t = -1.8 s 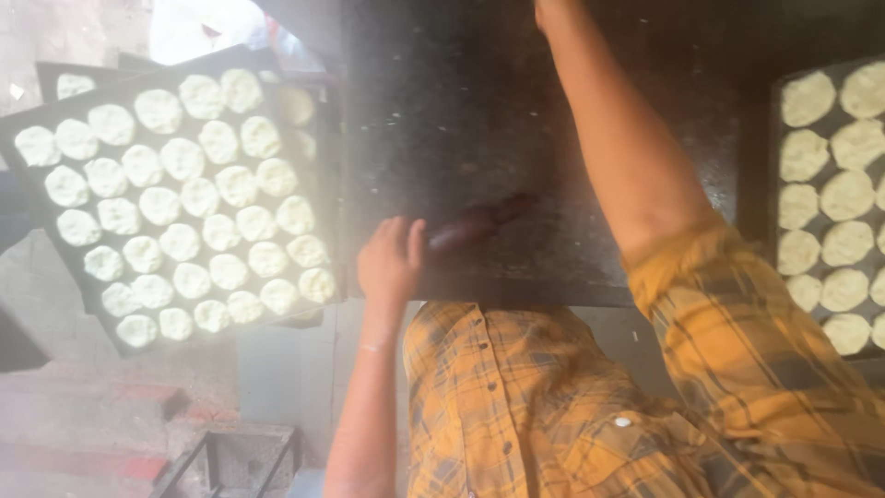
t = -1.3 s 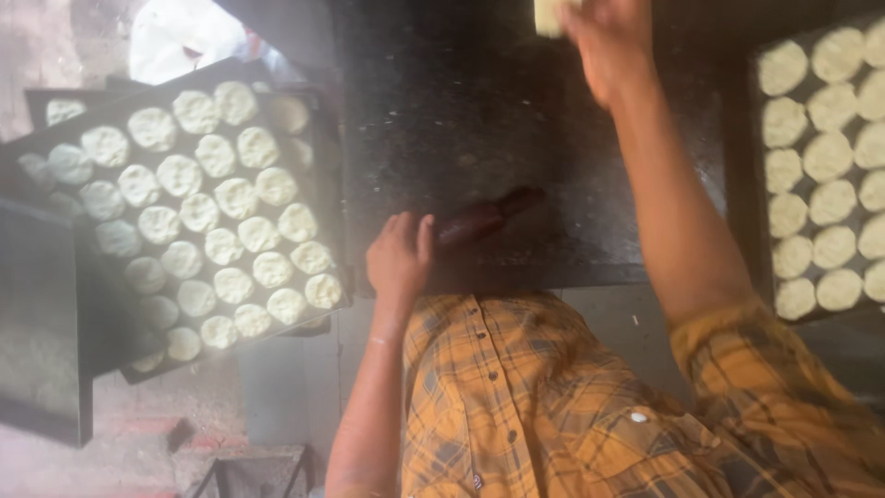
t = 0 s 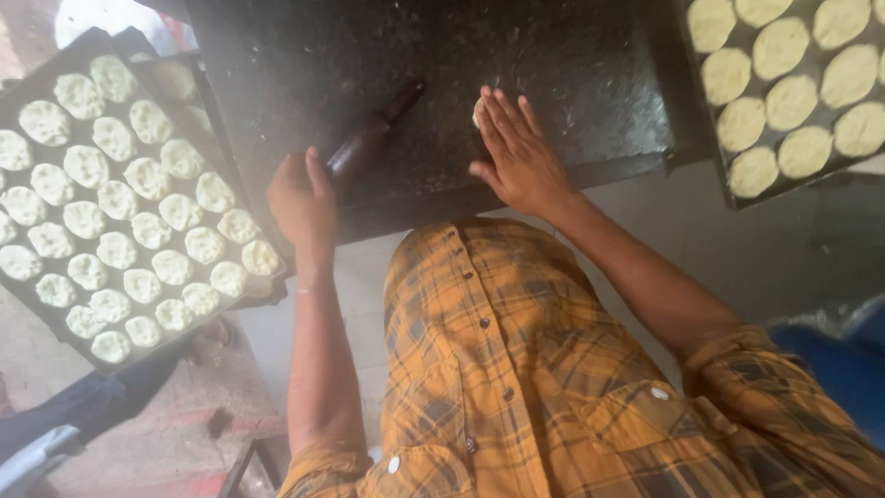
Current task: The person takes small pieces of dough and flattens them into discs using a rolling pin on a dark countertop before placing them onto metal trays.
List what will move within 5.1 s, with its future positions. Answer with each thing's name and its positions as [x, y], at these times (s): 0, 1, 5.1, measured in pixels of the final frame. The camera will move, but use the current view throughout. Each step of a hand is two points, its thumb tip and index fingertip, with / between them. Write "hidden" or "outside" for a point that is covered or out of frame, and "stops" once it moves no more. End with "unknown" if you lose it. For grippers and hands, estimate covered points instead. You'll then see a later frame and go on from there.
dark wooden rolling pin: [357, 149] [453, 162] [430, 116]
small pale dough piece: [488, 113] [464, 121] hidden
left hand: [312, 153]/[316, 170] [422, 156]/[400, 148] [391, 119]/[381, 135]
right hand: [473, 170]/[480, 109] [475, 117]/[485, 103] outside

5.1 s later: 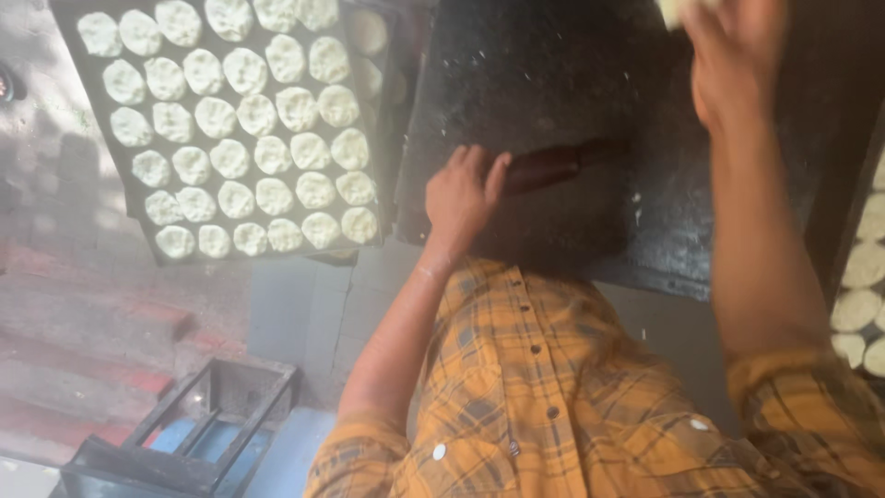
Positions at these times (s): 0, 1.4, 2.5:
dark wooden rolling pin: [539, 169] [522, 170] [603, 241]
small pale dough piece: [678, 11] [631, 210] [632, 201]
left hand: [504, 157]/[484, 165] [490, 156]/[476, 165] [580, 220]/[567, 206]
right hand: [698, 61]/[719, 21] [581, 265]/[611, 207] [637, 204]/[643, 199]

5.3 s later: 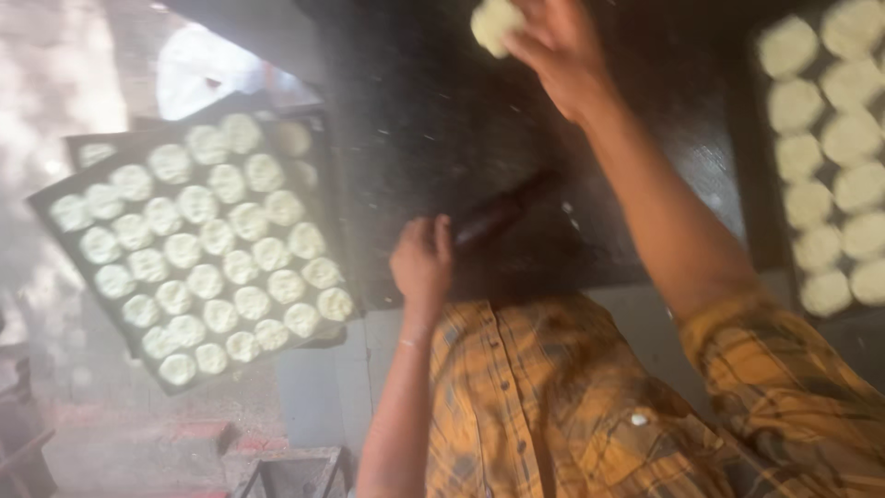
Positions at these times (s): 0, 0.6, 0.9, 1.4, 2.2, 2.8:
dark wooden rolling pin: [485, 221] [482, 228] [478, 230] [509, 237] [611, 244] [585, 254]
small pale dough piece: [496, 26] [593, 170] [627, 220] [621, 216] [620, 217] [642, 205]
left hand: [441, 217]/[434, 227] [454, 220]/[440, 228] [447, 225]/[438, 232] [472, 229]/[462, 233] [600, 233]/[573, 223] [565, 254]/[543, 235]
right hand: [548, 72]/[546, 35] [624, 229]/[627, 214] [635, 230]/[626, 213] [587, 277]/[610, 218] [645, 220]/[652, 228] [640, 200]/[649, 189]

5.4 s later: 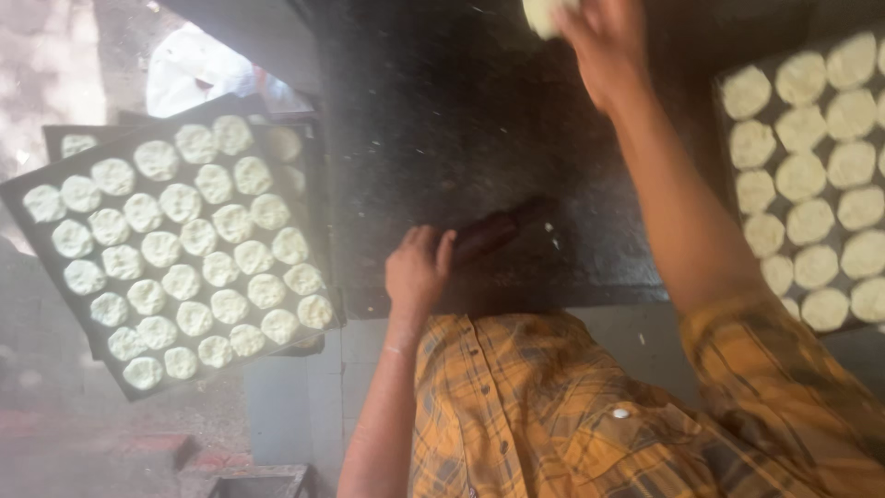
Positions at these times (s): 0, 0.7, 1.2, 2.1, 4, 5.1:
dark wooden rolling pin: [481, 238] [441, 243] [443, 240] [536, 251] [456, 239] [457, 242]
small pale dough piece: [546, 14] [582, 254] [551, 235] [547, 231] hidden hidden
left hand: [450, 231]/[435, 240] [410, 247]/[404, 256] [407, 243]/[402, 256] [518, 226]/[499, 228] [425, 245]/[421, 248] outside
right hand: [562, 11]/outside [577, 266]/[578, 243] [537, 280]/[550, 233] [574, 233]/[581, 245] outside unknown

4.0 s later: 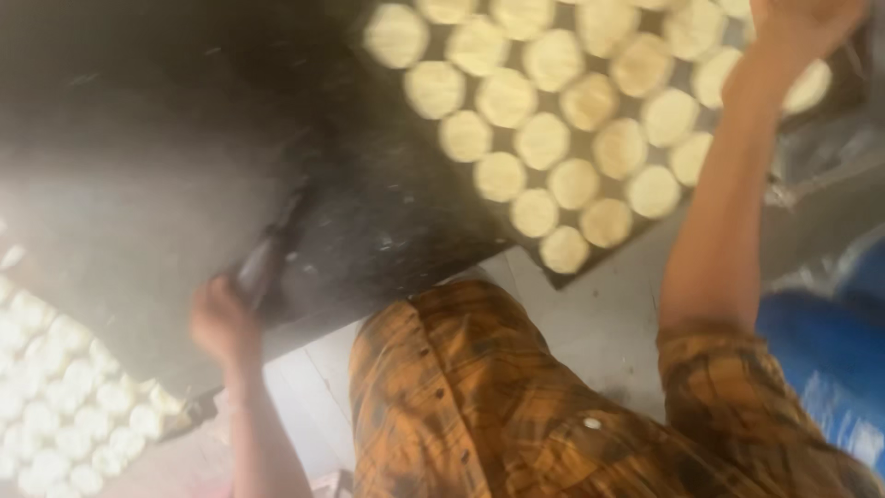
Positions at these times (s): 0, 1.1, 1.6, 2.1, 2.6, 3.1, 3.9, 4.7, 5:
dark wooden rolling pin: [260, 266] [127, 318] [127, 318] [127, 318] [142, 264] [157, 274] [180, 281] [222, 316] [227, 310]
small pale dough piece: hidden hidden hidden hidden [238, 257] [267, 256] [232, 268] [271, 234] [266, 235]
left hand: [216, 290]/[227, 289] outside outside outside [120, 286]/[109, 288] [129, 292]/[141, 309] [134, 287]/[144, 302] [187, 311]/[181, 317] [185, 306]/[183, 318]

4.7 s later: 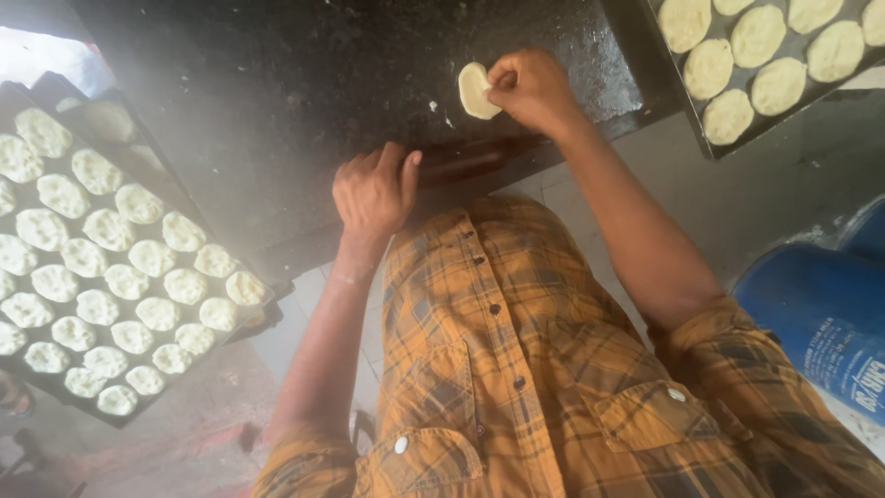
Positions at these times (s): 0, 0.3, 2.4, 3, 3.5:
dark wooden rolling pin: [456, 162] [455, 159] [402, 133] [371, 148] [362, 142]
small pale dough piece: [478, 91] [496, 83] hidden hidden hidden
small pale dough piece: hidden hidden outside [512, 121] [475, 102]
left hand: [416, 151]/[399, 160] [404, 147]/[391, 164] [343, 142]/[346, 162] [314, 154]/[316, 169] [304, 148]/[311, 169]
right hand: [484, 94]/[490, 80] [495, 72]/[507, 51] outside [507, 136]/[502, 110] [473, 160]/[473, 102]

